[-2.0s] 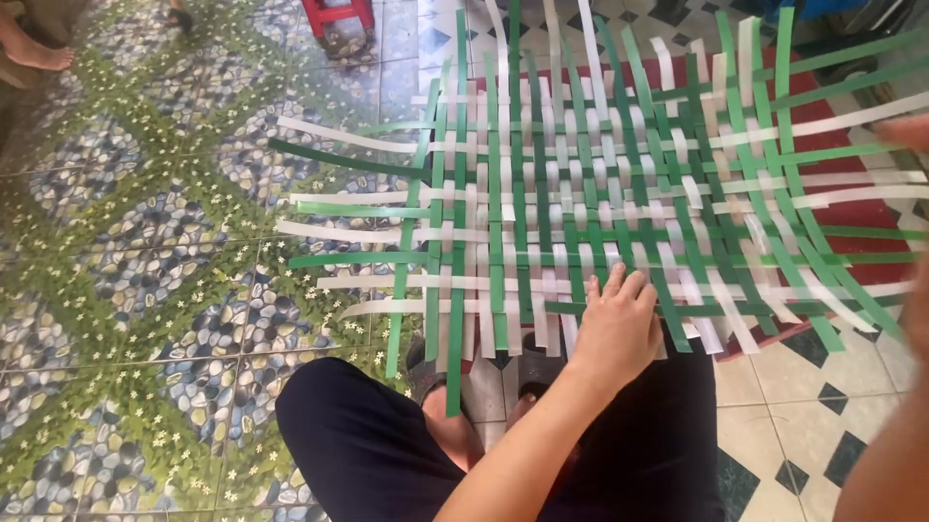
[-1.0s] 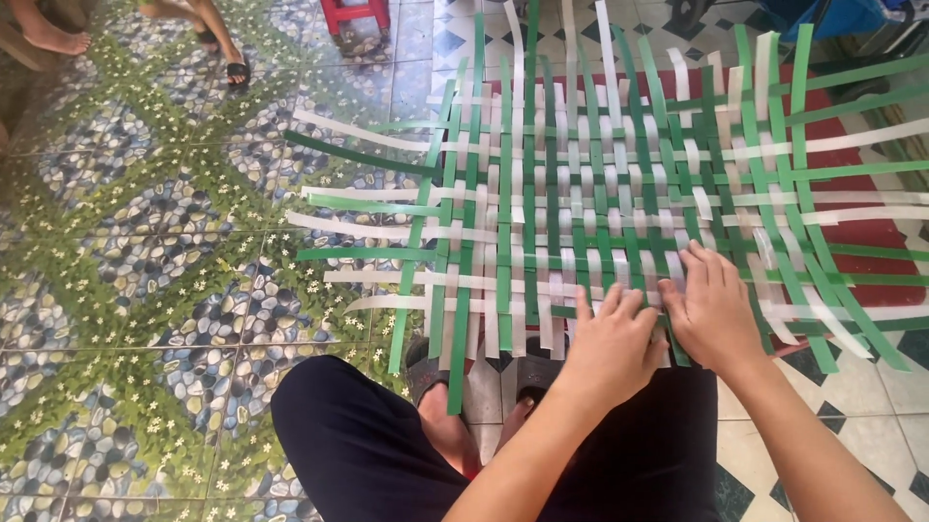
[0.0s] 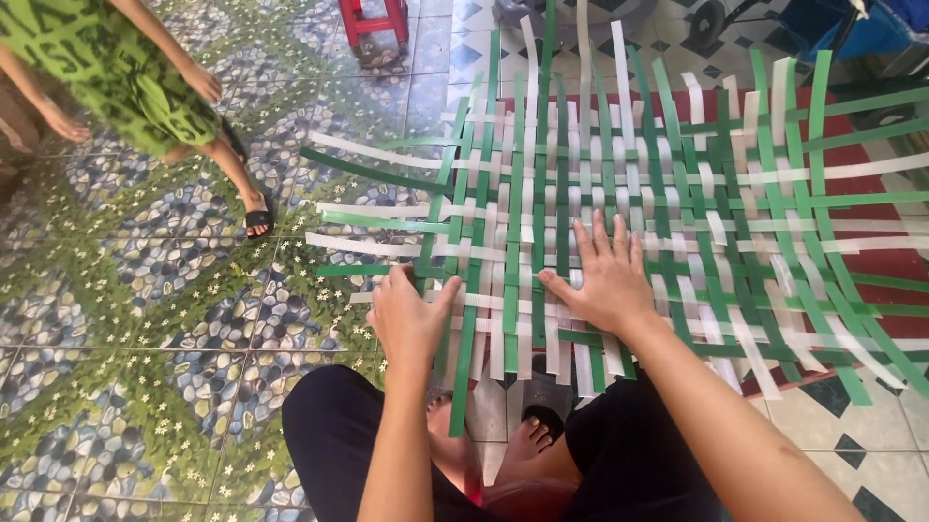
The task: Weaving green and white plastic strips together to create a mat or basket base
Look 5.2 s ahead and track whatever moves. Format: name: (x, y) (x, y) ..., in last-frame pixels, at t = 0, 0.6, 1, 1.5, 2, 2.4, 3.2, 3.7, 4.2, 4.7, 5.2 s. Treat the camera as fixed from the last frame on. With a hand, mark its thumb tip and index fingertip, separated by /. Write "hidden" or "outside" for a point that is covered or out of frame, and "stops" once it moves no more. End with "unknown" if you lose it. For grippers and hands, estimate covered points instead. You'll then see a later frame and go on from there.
left hand: (458, 282)/(412, 272) (463, 256)/(425, 266) (468, 247)/(427, 246) (466, 245)/(432, 246) (465, 242)/(430, 245) (464, 241)/(425, 245) (463, 243)/(426, 246) (463, 243)/(427, 245) (465, 245)/(433, 248) (470, 213)/(426, 210) (474, 214)/(440, 210)

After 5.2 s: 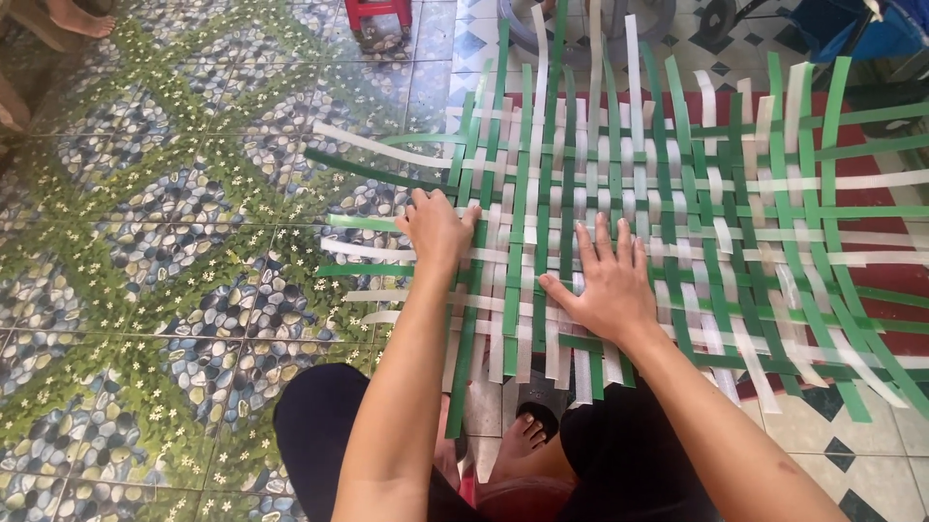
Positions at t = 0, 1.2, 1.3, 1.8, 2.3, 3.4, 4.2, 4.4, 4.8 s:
left hand: (478, 213)/(444, 206) (471, 241)/(427, 234) (473, 242)/(426, 231) (473, 244)/(440, 238) (459, 244)/(437, 241) (414, 295)/(419, 284) (382, 227)/(420, 191) (387, 227)/(433, 185) (393, 228)/(443, 175)

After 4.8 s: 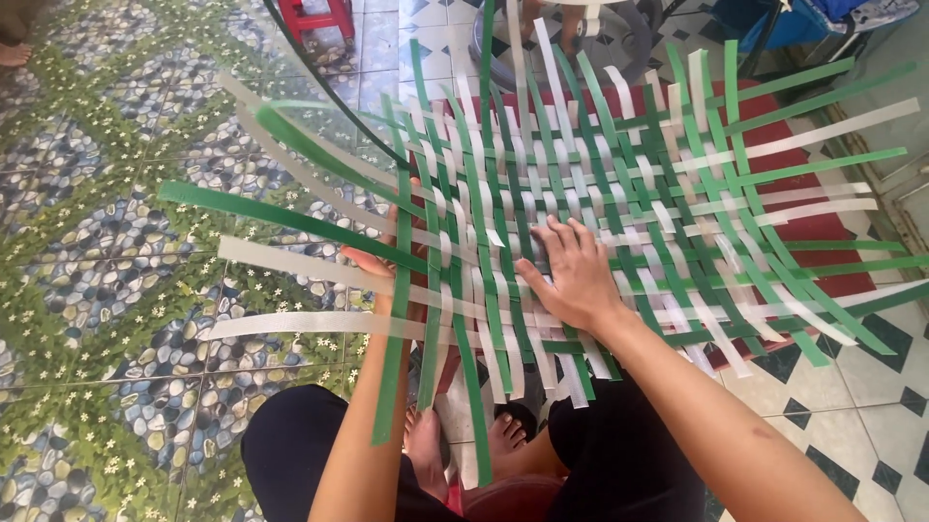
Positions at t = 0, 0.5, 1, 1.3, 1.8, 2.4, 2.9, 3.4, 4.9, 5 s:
green and white woven plastic strip mat: (578, 220) (579, 217) (585, 217) (593, 217) (612, 218) (620, 216) (601, 215) (579, 216) stops
left hand: (352, 245)/(398, 186) (370, 243)/(411, 176) (465, 207)/(456, 151) (552, 206)/(492, 138) (643, 203)/(544, 121) (719, 213)/(602, 115) (600, 193)/(522, 116) (523, 189)/(479, 124) (359, 260)/(370, 245) (346, 270)/(361, 255)
right hand: (515, 269)/(535, 231) (501, 261)/(530, 214) (512, 254)/(528, 213) (525, 263)/(527, 224) unknown

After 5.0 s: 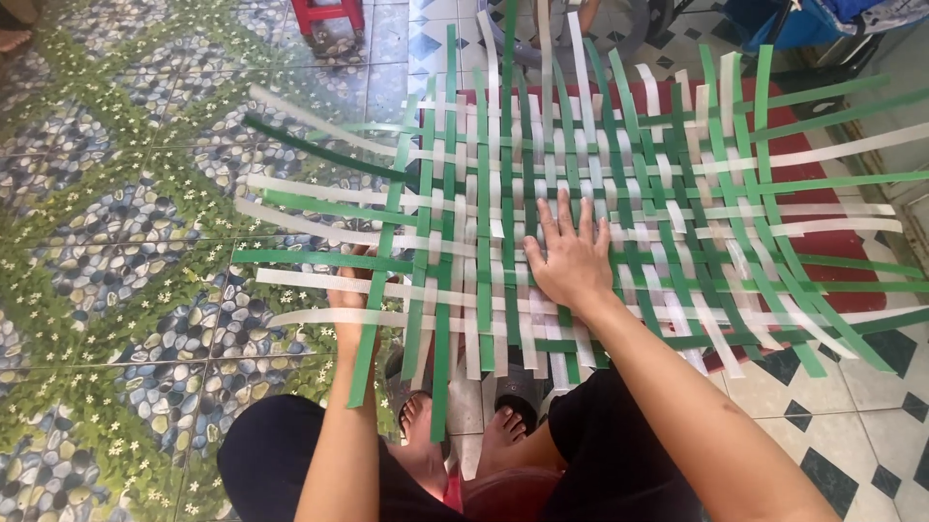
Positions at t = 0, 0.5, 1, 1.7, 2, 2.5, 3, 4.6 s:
green and white woven plastic strip mat: (581, 212) (586, 208) (583, 204) (595, 244) stops
left hand: (351, 258)/(366, 244) (308, 298)/(327, 292) (236, 340)/(206, 318) (326, 353)/(321, 379) (321, 361)/(327, 371) (313, 367)/(324, 370) (316, 367)/(323, 377) (488, 431)/(485, 415)
right hand: (526, 241)/(541, 204) (531, 235)/(545, 200) (533, 234)/(548, 195) (596, 480)/(585, 441) (653, 489)/(624, 440) (651, 475)/(618, 430) (654, 474)/(621, 430) (658, 485)/(643, 430)

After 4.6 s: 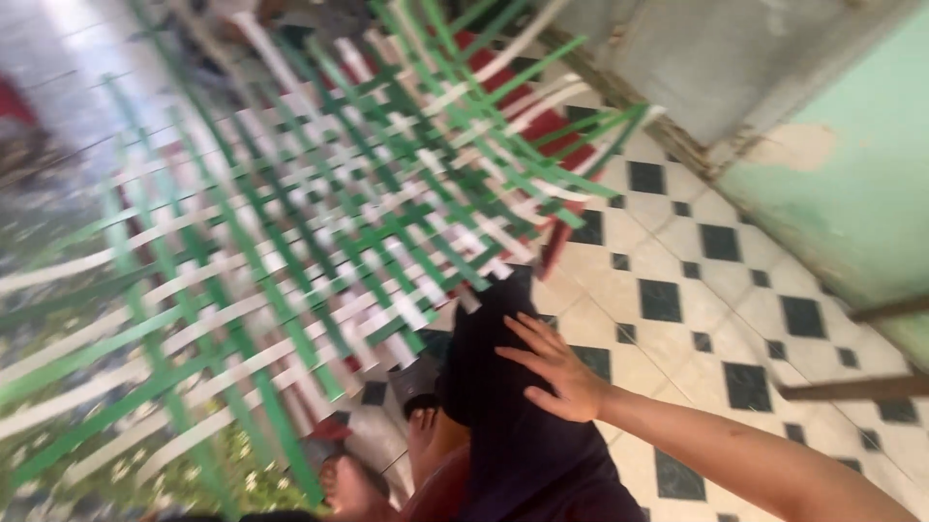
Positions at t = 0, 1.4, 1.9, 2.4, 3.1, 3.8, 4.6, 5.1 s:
green and white woven plastic strip mat: (348, 239) (348, 239) (348, 239) (348, 239) (348, 239) (305, 234) stops
left hand: (396, 435)/(388, 424) outside outside outside outside (172, 332)/(128, 370) (218, 335)/(171, 341) (172, 354)/(166, 342)
right hand: (523, 388)/(496, 351) (471, 342)/(474, 301) (456, 321)/(478, 285) (462, 317)/(477, 282) (344, 369)/(340, 322) (351, 278)/(370, 220) stops

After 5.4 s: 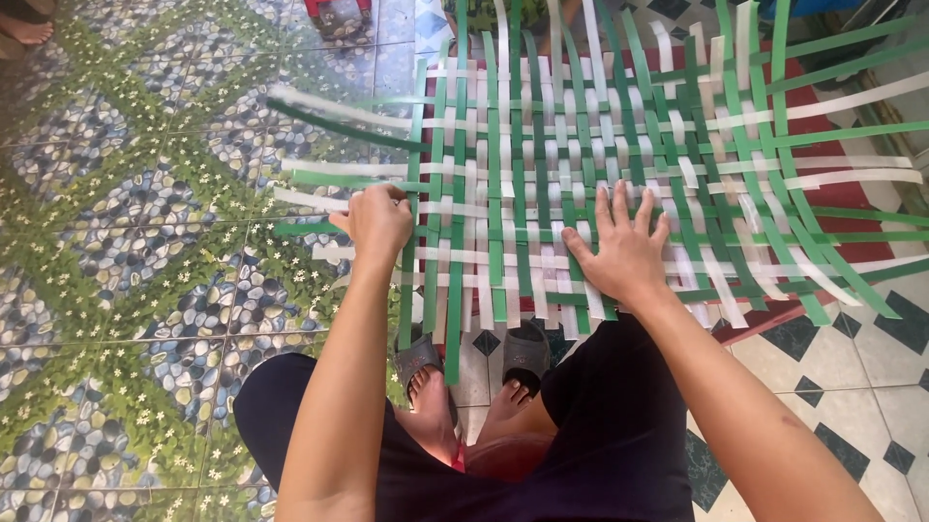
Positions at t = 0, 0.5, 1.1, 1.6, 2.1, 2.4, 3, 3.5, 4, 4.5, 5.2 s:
left hand: (407, 206)/(408, 201) (411, 232)/(398, 215) (408, 207)/(399, 192) (411, 211)/(395, 200) (416, 206)/(409, 199) (418, 208)/(413, 200) (418, 211)/(418, 202) (409, 210)/(407, 201) (410, 213)/(406, 206) (414, 210)/(413, 203) (466, 194)/(412, 194)

